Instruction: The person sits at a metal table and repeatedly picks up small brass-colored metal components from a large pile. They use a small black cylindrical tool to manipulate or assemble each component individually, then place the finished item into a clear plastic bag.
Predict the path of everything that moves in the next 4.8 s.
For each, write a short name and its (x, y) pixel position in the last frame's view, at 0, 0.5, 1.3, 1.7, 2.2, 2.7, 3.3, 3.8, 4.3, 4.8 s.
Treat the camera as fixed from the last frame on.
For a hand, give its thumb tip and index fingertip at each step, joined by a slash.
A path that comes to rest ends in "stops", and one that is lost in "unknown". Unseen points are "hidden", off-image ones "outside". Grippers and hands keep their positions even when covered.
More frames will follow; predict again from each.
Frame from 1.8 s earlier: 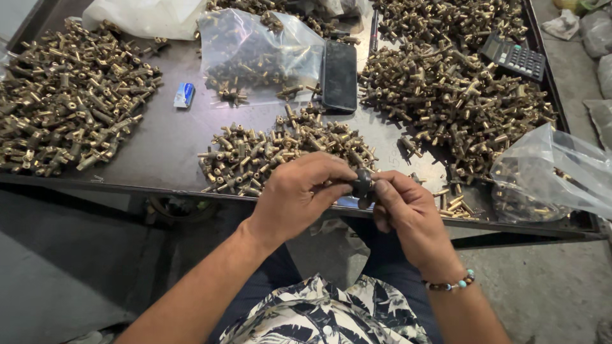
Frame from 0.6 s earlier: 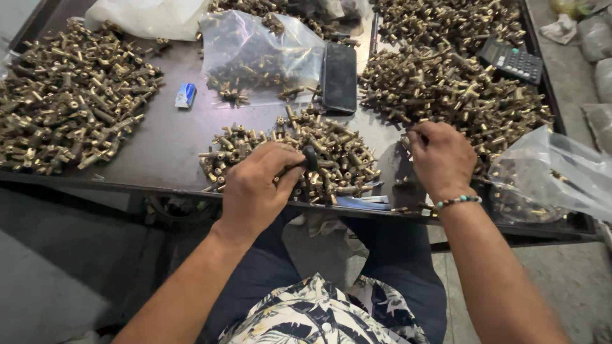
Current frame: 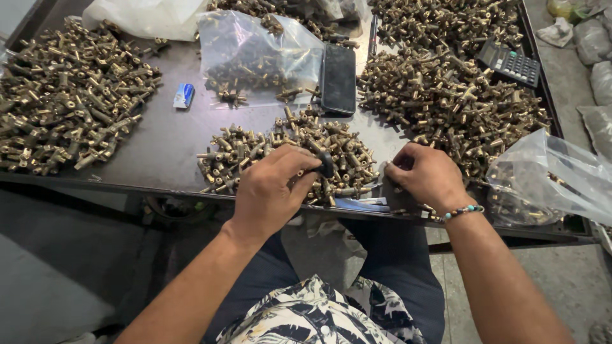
black round gauge tool: (325, 164) (352, 173) (346, 181) (335, 181) (301, 148) (298, 150) (303, 154) (313, 159) (340, 161) (342, 167)
small brass fitting: (390, 167) (378, 173) (364, 184) (352, 180) (340, 148) hidden hidden hidden hidden hidden
small brass fitting: hidden hidden hidden hidden hidden hidden hidden (427, 163) (379, 161) (360, 171)
left hand: (315, 174)/(315, 162) (338, 180)/(341, 167) (329, 189)/(333, 174) (326, 182)/(330, 170) (290, 154)/(289, 141) (288, 160)/(288, 149) (294, 163)/(291, 150) (301, 170)/(300, 157) (325, 169)/(326, 155) (327, 174)/(330, 159)
right hand: (388, 170)/(401, 166) (392, 160)/(389, 161) (364, 192)/(364, 181) (357, 187)/(356, 179) (343, 147)/(341, 150) (416, 146)/(431, 128) (404, 169)/(418, 159) (427, 168)/(433, 157) (386, 167)/(383, 155) (373, 170)/(364, 177)

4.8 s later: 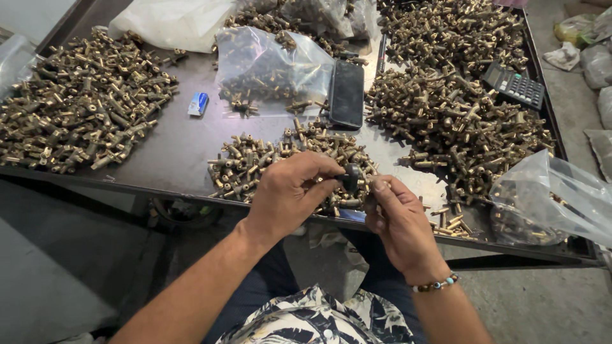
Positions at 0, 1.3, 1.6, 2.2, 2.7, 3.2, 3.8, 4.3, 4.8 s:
black round gauge tool: (350, 178) (343, 180) (345, 187) (338, 195) (306, 162) (310, 171) (349, 178) (347, 195) (342, 197)
small brass fitting: (367, 183) (360, 195) (360, 195) (356, 197) (363, 168) hidden hidden hidden hidden
small brass fitting: hidden hidden hidden hidden hidden (412, 155) (369, 180) (364, 196) (358, 198)
left hand: (335, 183)/(339, 170) (330, 185)/(330, 172) (332, 192)/(334, 177) (325, 197)/(332, 188) (295, 171)/(296, 159) (299, 180)/(299, 168) (333, 185)/(336, 171) (335, 196)/(340, 186) (327, 203)/(330, 190)
right hand: (379, 182)/(371, 188) (374, 188)/(365, 192) (373, 190)/(364, 194) (360, 204)/(358, 194) (370, 167)/(363, 174) (415, 163)/(415, 150) (377, 191)/(372, 182) (362, 208)/(359, 190) (362, 197)/(357, 210)

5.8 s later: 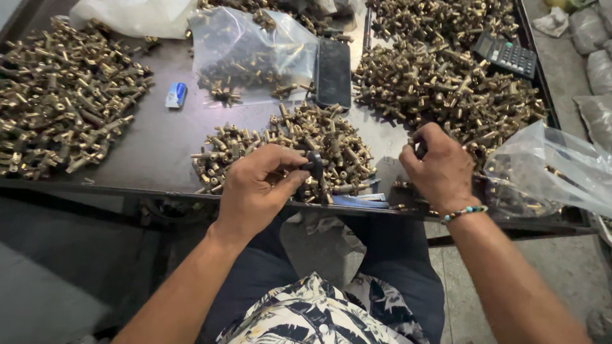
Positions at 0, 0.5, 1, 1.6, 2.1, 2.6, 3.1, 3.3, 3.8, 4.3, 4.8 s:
black round gauge tool: (315, 165) (350, 169) (351, 172) (338, 172) (298, 146) (310, 153) (326, 161) (345, 169) (352, 172) (339, 179) (309, 151)
small brass fitting: (419, 149) (364, 164) (365, 170) (350, 172) hidden hidden hidden hidden hidden hidden hidden
small brass fitting: hidden hidden hidden hidden hidden hidden (414, 144) (387, 157) (372, 172) (358, 178) (364, 157)
left hand: (303, 175)/(301, 162) (337, 177)/(338, 163) (339, 182)/(340, 167) (322, 181)/(323, 168) (287, 153)/(284, 142) (300, 162)/(297, 149) (315, 173)/(314, 159) (330, 180)/(332, 166) (337, 180)/(341, 166) (325, 179)/(330, 170) (299, 162)/(299, 148)
right hand: (408, 147)/(420, 142) (382, 164)/(371, 160) (371, 175)/(361, 173) (356, 171)/(352, 183) (354, 148)/(369, 124) (426, 145)/(435, 138) (409, 146)/(420, 141) (403, 155)/(394, 150) (385, 165)/(374, 181) (361, 182)/(354, 173) (369, 149)/(361, 162)

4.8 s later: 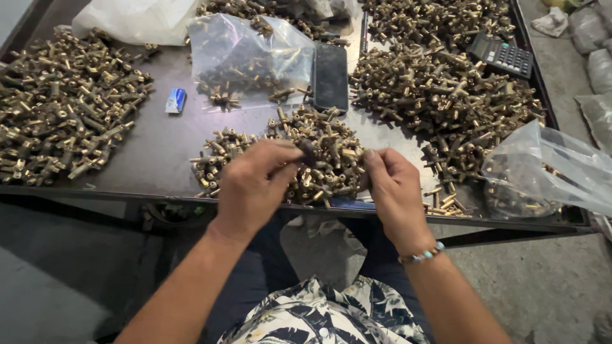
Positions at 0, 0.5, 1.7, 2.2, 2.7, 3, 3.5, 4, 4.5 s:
black round gauge tool: (306, 154) (312, 159) (352, 171) (342, 182) (311, 157) (304, 160) (318, 168) (312, 169) (331, 176)
small brass fitting: hidden (434, 154) (377, 172) (361, 183) (351, 154) hidden hidden hidden hidden
small brass fitting: hidden hidden hidden hidden hidden hidden hidden (411, 183) (400, 159)
left hand: (296, 164)/(296, 151) (301, 169)/(299, 155) (338, 181)/(342, 165) (333, 187)/(337, 175) (300, 166)/(298, 153) (293, 169)/(291, 156) (307, 177)/(307, 163) (300, 178)/(300, 164) (321, 185)/(319, 172)
right hand: (367, 151)/(359, 164) (428, 160)/(443, 144) (389, 176)/(384, 170) (367, 194)/(370, 181) (365, 153)/(362, 149) (382, 150)/(395, 125) (429, 163)/(435, 154) (400, 189)/(402, 176) (410, 166)/(412, 163)

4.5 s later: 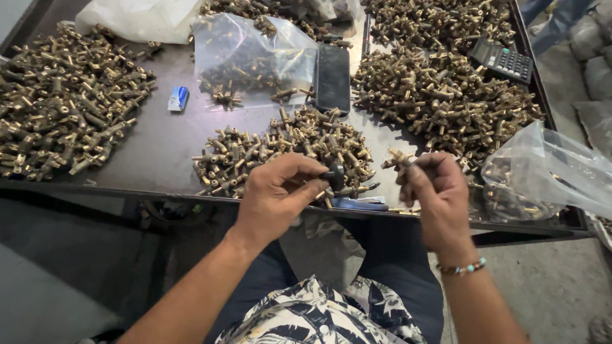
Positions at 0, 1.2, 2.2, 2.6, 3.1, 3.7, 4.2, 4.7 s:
black round gauge tool: (335, 176) (342, 199) (295, 163) (311, 166) (350, 176) (344, 188) (339, 190) (300, 165)
small brass fitting: (402, 161) (358, 197) hidden hidden hidden hidden hidden hidden
small brass fitting: hidden (396, 162) (396, 162) (392, 162) (377, 173) (362, 186) (354, 191) hidden
left hand: (324, 185)/(323, 172) (329, 196)/(333, 190) (286, 173)/(283, 160) (300, 176)/(299, 162) (334, 183)/(336, 170) (332, 186)/(335, 175) (323, 197)/(326, 186) (290, 174)/(288, 161)
right hand: (412, 168)/(414, 165) (364, 212)/(364, 201) (398, 159)/(410, 138) (389, 169)/(390, 158) (395, 172)/(390, 165) (366, 199)/(369, 189) (361, 188)/(355, 185) (420, 159)/(416, 140)

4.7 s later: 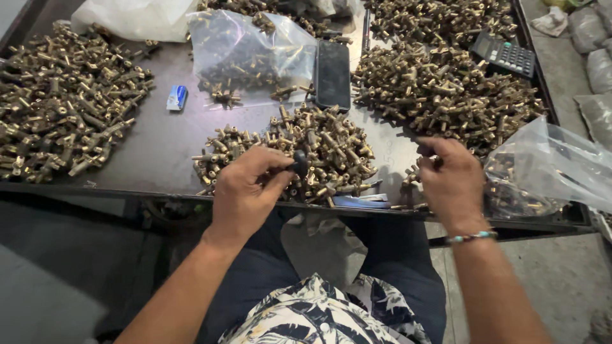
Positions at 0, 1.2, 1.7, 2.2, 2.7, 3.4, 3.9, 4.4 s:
black round gauge tool: (299, 164) (351, 187) (339, 200) (330, 178) (285, 160) (313, 162) (357, 177) (356, 178)
small brass fitting: hidden (368, 190) (358, 198) (349, 180) hidden hidden hidden hidden
small brass fitting: hidden hidden hidden hidden hidden (416, 159) (386, 162) (378, 175)
left hand: (289, 174)/(287, 160) (340, 194)/(344, 181) (328, 197)/(331, 191) (314, 188)/(317, 176) (275, 168)/(271, 158) (303, 170)/(298, 160) (343, 184)/(343, 169) (343, 183)/(342, 170)
right hand: (420, 156)/(416, 138) (381, 196)/(379, 188) (365, 210)/(368, 201) (361, 182)/(358, 178) (367, 151)/(378, 129) (407, 164)/(422, 153) (401, 158)/(390, 162) (388, 182)/(382, 172)

